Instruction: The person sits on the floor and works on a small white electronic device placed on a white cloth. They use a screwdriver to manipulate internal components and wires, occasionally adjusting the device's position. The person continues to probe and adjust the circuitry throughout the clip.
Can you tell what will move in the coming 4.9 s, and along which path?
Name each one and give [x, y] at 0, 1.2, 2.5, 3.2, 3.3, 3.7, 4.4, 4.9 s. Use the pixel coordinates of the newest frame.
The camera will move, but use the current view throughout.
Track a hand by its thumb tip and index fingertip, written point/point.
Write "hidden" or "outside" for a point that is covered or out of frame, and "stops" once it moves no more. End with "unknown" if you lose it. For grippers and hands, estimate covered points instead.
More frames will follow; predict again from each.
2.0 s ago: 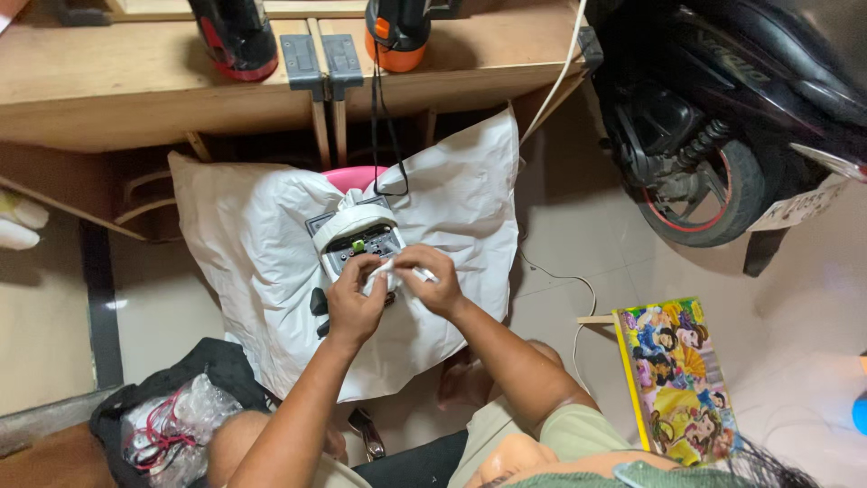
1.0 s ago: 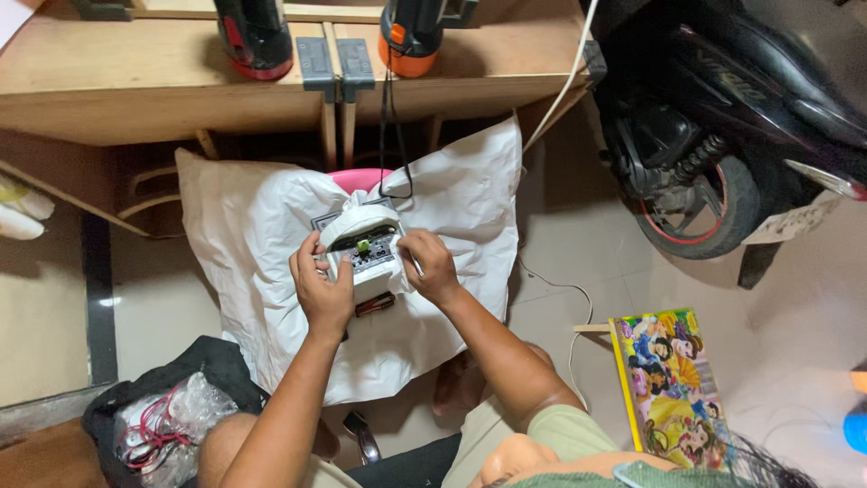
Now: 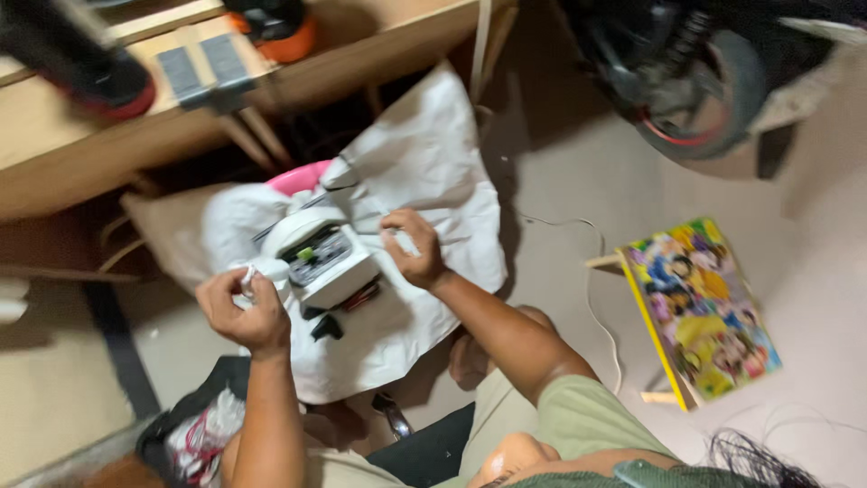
small silver screwdriver: [401, 240] [382, 271] [356, 291] [393, 276] [402, 266] [409, 245] [401, 247] [388, 238]
crumpled white tissue: [257, 275] [288, 279] [325, 282] [351, 267] [351, 267] [349, 268] [318, 269] [294, 269]
white electronic device with handle and green knob: [320, 260] [320, 260] [320, 260] [331, 251] [330, 250] [301, 254] [303, 255] [314, 260]
left hand: [256, 280]/[246, 274] [297, 279]/[291, 270] [316, 285]/[311, 285] [341, 283]/[338, 275] [345, 285]/[341, 280] [343, 274]/[344, 264] [335, 273]/[331, 275] [294, 276]/[291, 272]
right hand: [387, 235]/[385, 225] [363, 268]/[358, 261] [343, 293]/[335, 285] [380, 279]/[375, 267] [384, 267]/[379, 251] [399, 239]/[397, 233] [385, 242]/[382, 234] [371, 234]/[369, 226]

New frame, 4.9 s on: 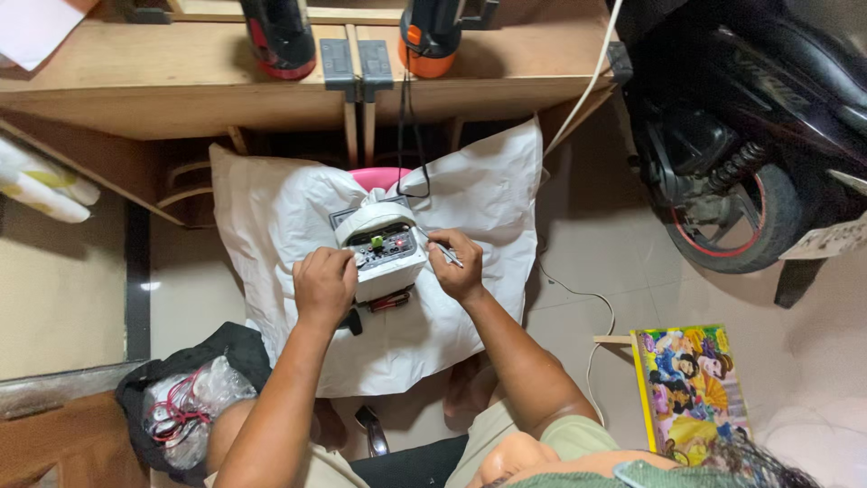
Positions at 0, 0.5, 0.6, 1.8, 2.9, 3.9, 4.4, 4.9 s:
small silver screwdriver: [446, 252] [439, 253] [440, 254] [426, 271] [423, 270] [421, 281] stops
crumpled white tissue: [355, 255] [345, 245] [350, 245] [352, 247] [393, 261] stops
left hand: [353, 261]/[352, 257] [346, 243]/[337, 247] [350, 243]/[341, 247] [348, 261]/[346, 254] [396, 279]/[390, 255] stops
right hand: [432, 245]/[433, 237] [427, 246]/[426, 238] [427, 245]/[426, 238] [412, 266]/[410, 260] stops

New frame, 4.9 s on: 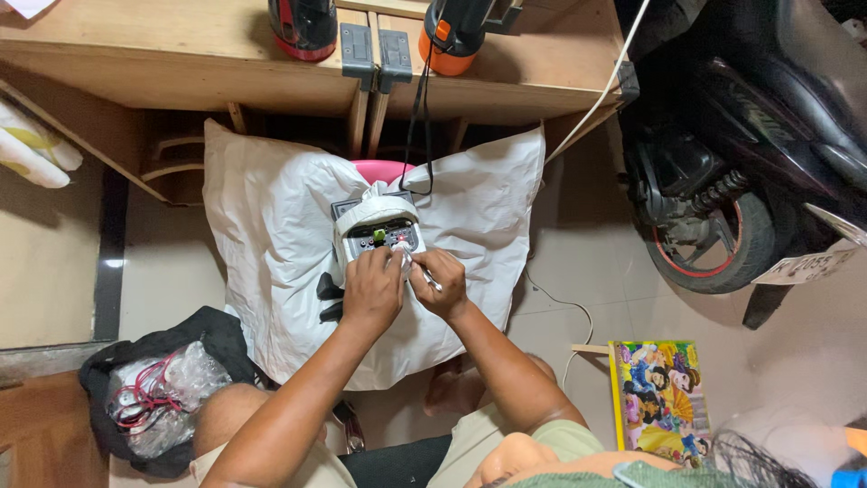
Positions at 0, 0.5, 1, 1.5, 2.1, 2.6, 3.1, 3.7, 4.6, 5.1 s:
small silver screwdriver: [429, 278] [427, 278] [428, 276] [430, 273] [434, 269] [473, 234] [476, 231] [480, 231] [440, 267] [451, 262]
crumpled white tissue: [404, 253] [403, 253] [401, 248] [403, 252] [403, 252] [376, 257] [397, 254] [421, 252] [342, 237] [361, 234]
left hand: [401, 276]/[400, 249] [400, 276]/[399, 252] [403, 276]/[402, 249] [404, 275]/[402, 250] [400, 275]/[400, 248] [374, 266]/[371, 258] [402, 271]/[401, 258] [419, 274]/[425, 249] [331, 227]/[334, 218] [349, 221]/[350, 214]
right hand: [416, 263]/[416, 257] [413, 262]/[413, 258] [414, 259]/[415, 255] [417, 257]/[417, 255] [419, 256]/[418, 254] [470, 233]/[464, 228] [471, 229]/[466, 227] [474, 228]/[469, 225] [444, 276]/[441, 269] [436, 272]/[442, 278]

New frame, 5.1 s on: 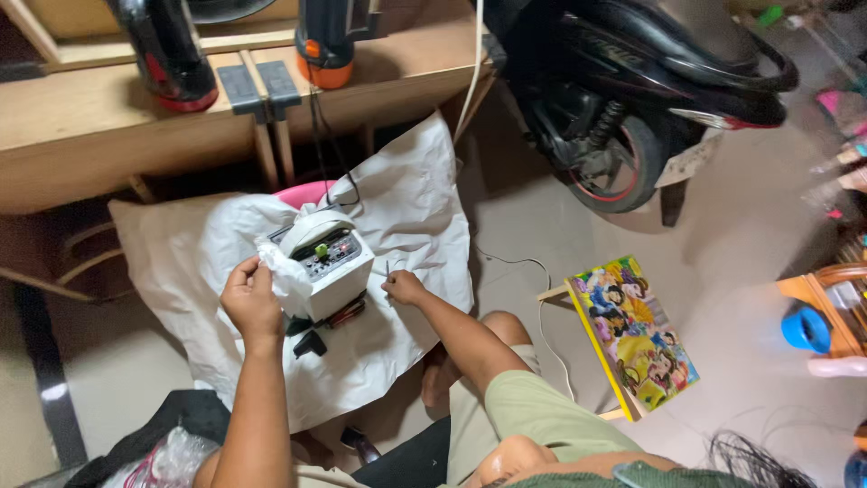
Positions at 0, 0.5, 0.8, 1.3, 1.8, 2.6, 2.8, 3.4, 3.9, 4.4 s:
small silver screwdriver: [387, 271] [391, 278] [394, 282] [399, 290] [399, 290] [399, 290] [399, 290] [399, 290] hidden hidden
crumpled white tissue: [282, 271] [271, 284] [296, 274] [371, 259] [367, 256] [361, 253] [358, 256] [350, 264] [343, 271] [342, 274]
white electronic device with handle and green knob: [325, 263] [325, 263] [325, 263] [342, 249] [335, 243] [339, 243] [335, 243] [336, 249] [329, 254] [326, 256]
left hand: [265, 262]/[265, 256] [251, 268]/[244, 269] [284, 271]/[283, 261] [371, 280]/[367, 262] [353, 271]/[350, 261] [360, 270]/[359, 256] [357, 272]/[355, 260] [354, 281]/[356, 260] [341, 278]/[345, 258] [345, 279]/[348, 261]
right hand: [377, 285]/[385, 289] [383, 305]/[397, 304] [382, 304]/[390, 280] [416, 279]/[417, 263] [577, 251]/[613, 210] outside outside [460, 268]/[451, 237] [379, 297]/[370, 264] [379, 296]/[369, 264]

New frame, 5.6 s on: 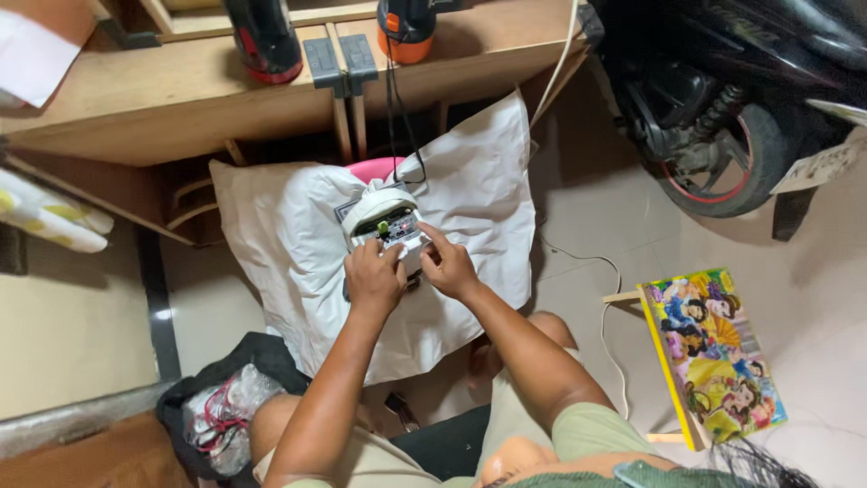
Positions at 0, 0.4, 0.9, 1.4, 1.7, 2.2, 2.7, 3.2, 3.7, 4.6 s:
crumpled white tissue: hidden hidden [398, 259] [397, 250] [392, 253] [388, 253] [394, 250] [416, 263] [446, 216] [396, 238]
white electronic device with handle and green knob: [385, 232] [391, 236] [403, 242] [392, 241] [386, 242] [393, 240] [394, 236] [399, 239] [387, 233] [383, 233]
left hand: [398, 264]/[400, 245] [410, 264]/[407, 254] [396, 270]/[396, 255] [396, 269]/[395, 253] [395, 265]/[391, 248] [392, 266]/[388, 248] [395, 262]/[392, 251] [415, 276]/[414, 249] [347, 232]/[313, 217] [380, 243]/[344, 216]
right hand: [423, 256]/[420, 222] [433, 264]/[434, 226] [448, 267]/[448, 230] [443, 269]/[441, 233] [443, 268]/[441, 235] [440, 270]/[435, 239] [436, 267]/[430, 242] [427, 274]/[429, 253] [450, 229]/[447, 215] [400, 246]/[394, 234]

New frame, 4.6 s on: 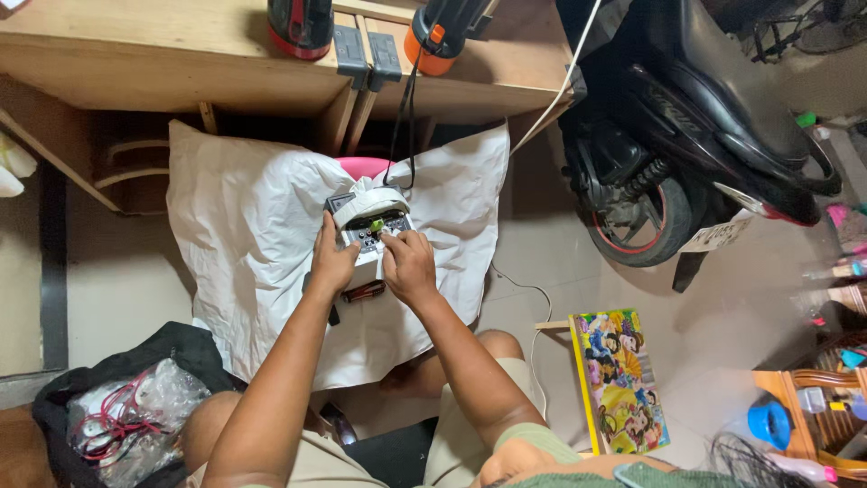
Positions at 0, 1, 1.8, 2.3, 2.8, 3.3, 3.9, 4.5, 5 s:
crumpled white tissue: [385, 240] [378, 238] [386, 232] [378, 234] [379, 231] [408, 204] [415, 206] [377, 174] [405, 205]
left hand: [358, 243]/[323, 210] [357, 237]/[320, 206] [357, 236]/[321, 204] [360, 236]/[323, 205] [361, 236]/[324, 204] [361, 234]/[325, 203] [359, 234]/[325, 206] [344, 233]/[313, 219] [342, 235]/[312, 220]
right hand: [388, 248]/[383, 236] [374, 236]/[379, 231] [379, 240]/[382, 234] [377, 234]/[380, 232] [380, 235]/[381, 232] [408, 197]/[408, 190] [414, 197]/[413, 189] [385, 181]/[381, 171] [417, 195]/[415, 187]

